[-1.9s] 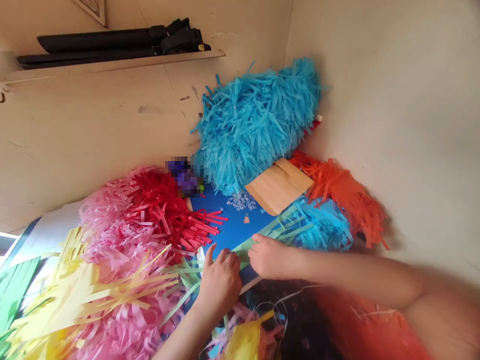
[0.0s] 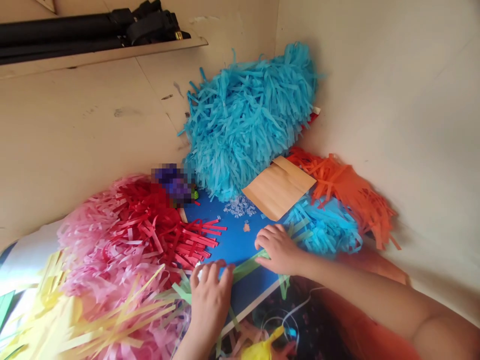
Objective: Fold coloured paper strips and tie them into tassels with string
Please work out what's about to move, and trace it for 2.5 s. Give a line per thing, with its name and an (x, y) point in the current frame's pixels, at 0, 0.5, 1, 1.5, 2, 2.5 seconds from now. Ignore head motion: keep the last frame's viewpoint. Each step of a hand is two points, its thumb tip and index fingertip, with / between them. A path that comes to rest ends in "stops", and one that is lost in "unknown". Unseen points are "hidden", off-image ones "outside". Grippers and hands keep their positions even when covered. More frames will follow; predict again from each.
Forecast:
left hand: (227, 273)/(232, 270) (239, 278)/(241, 279) (236, 276)/(238, 277) (224, 282)/(230, 281) (226, 283)/(227, 286) (227, 279)/(227, 287)
right hand: (257, 258)/(260, 250) (253, 264)/(259, 267) (253, 261)/(255, 261) (256, 255)/(259, 257) (257, 256)/(260, 254) (256, 254)/(261, 254)

